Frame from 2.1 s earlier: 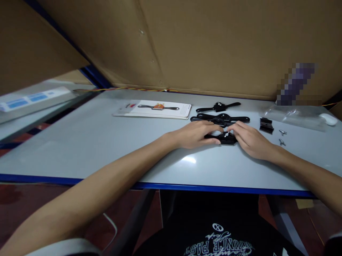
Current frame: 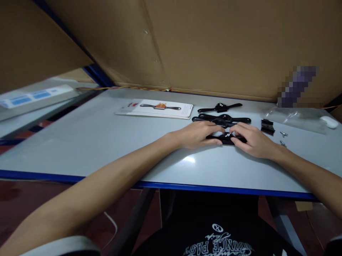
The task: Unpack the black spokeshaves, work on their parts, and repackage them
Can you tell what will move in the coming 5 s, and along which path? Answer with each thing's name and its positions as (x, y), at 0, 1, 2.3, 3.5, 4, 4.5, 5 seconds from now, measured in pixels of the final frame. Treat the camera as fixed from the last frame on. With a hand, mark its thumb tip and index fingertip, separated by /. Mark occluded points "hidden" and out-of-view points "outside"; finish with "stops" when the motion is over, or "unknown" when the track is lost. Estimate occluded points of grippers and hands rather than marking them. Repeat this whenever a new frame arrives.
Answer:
black spokeshave: (227, 139) (227, 139) (226, 139) (223, 139) (224, 136) (225, 137) (246, 108)
left hand: (223, 143)/(223, 133) (223, 143)/(223, 134) (226, 136)/(213, 144) (219, 130)/(216, 138) (221, 139)/(219, 139) (217, 138)/(224, 129) (216, 121)/(213, 94)
right hand: (232, 138)/(228, 136) (229, 144)/(230, 141) (224, 144)/(229, 141) (230, 144)/(234, 139) (230, 143)/(228, 141) (237, 140)/(230, 139) (255, 113)/(248, 109)

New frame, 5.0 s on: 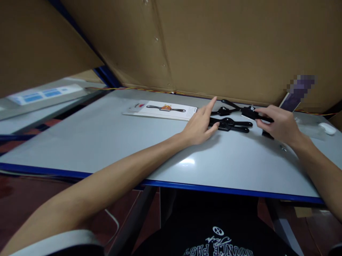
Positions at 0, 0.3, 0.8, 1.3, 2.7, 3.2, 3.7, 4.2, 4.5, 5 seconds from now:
black spokeshave: (248, 113) (241, 111) (228, 115) stops
black spokeshave: (224, 127) (226, 127) (224, 137) (224, 137) (224, 139) stops
black spokeshave: (228, 122) (228, 122) (233, 133) (223, 124) (225, 130) stops
black blade cap plate: (268, 127) (268, 127) (268, 127) (268, 127) (268, 127) (268, 127) (268, 127) (264, 126) (263, 124) (259, 124)
left hand: (219, 124)/(217, 99) (220, 136)/(225, 125) (224, 142)/(227, 137) (222, 135)/(219, 125) (222, 133)/(220, 129) (224, 132)/(225, 127) (226, 136)/(229, 129) (224, 134)/(227, 127) (225, 136)/(227, 127) (227, 136)/(230, 122)
right hand: (257, 118)/(250, 114) (249, 114)/(243, 109) (236, 118)/(230, 112) (237, 120)/(234, 119) (258, 113)/(261, 114) (273, 122)/(272, 119) (270, 127)/(264, 127) (267, 127)/(259, 126) (266, 127)/(259, 124) (261, 125)/(252, 121)

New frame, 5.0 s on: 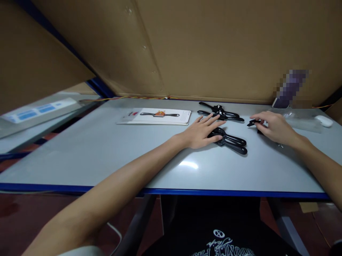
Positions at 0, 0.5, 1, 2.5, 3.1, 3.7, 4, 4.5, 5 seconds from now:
gray steel blade: hidden hidden hidden (255, 128) (223, 129) stops
black blade cap plate: (253, 122) (248, 122) (250, 123) (243, 127) (243, 127) (243, 127) (244, 127) stops
left hand: (222, 136)/(225, 122) (212, 131)/(219, 122) (216, 138)/(220, 125) (212, 129)/(215, 128) (213, 134)/(219, 132) (215, 134)/(218, 129) (215, 134)/(219, 123) (215, 136)/(222, 125) (215, 136)/(221, 125)
right hand: (256, 122)/(247, 119) (251, 124)/(244, 121) (254, 123)/(245, 120) (250, 123)/(262, 128) (216, 129)/(227, 129) (248, 118)/(252, 124) (246, 124)/(250, 129) (245, 128)/(246, 129) (248, 129)/(248, 128)

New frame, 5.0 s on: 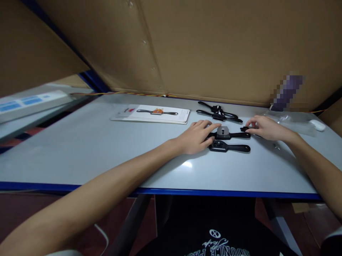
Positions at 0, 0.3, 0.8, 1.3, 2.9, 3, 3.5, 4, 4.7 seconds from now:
black blade cap plate: (245, 129) (244, 128) (225, 134) (223, 133) stops
small silver thumb screw: hidden hidden (276, 137) (276, 137) (275, 136) (274, 136) (262, 134) (222, 132) (222, 132)
right hand: (246, 130)/(246, 130) (245, 129)/(247, 127) (224, 131)/(222, 133) (228, 133)/(223, 128) (266, 130)/(271, 129) (265, 131)/(271, 131) (265, 136)/(264, 139) (227, 134)/(221, 136) (227, 133)/(222, 135)

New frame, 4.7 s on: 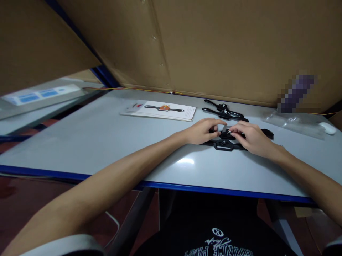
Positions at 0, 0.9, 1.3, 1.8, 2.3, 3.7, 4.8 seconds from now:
small silver thumb screw: (228, 131) (227, 129) (227, 130) (228, 130) (228, 130) (228, 122) (230, 129)
right hand: (232, 132)/(228, 134) (231, 130)/(225, 133) (230, 133)/(227, 137) (234, 130)/(225, 128) (230, 132)/(225, 132) (230, 125)/(226, 126) (231, 131)/(227, 132)

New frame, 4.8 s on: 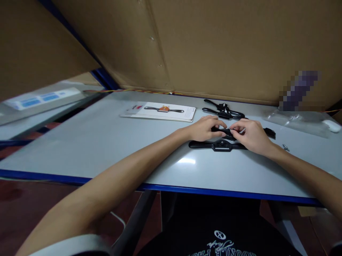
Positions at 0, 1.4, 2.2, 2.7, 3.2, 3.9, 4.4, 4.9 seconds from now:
right hand: (231, 131)/(228, 132) (231, 129)/(232, 132) (230, 130)/(230, 137) (234, 127)/(232, 130) (232, 128)/(236, 132) (232, 129)/(237, 135) (232, 130)/(237, 135) (233, 135)/(228, 137)

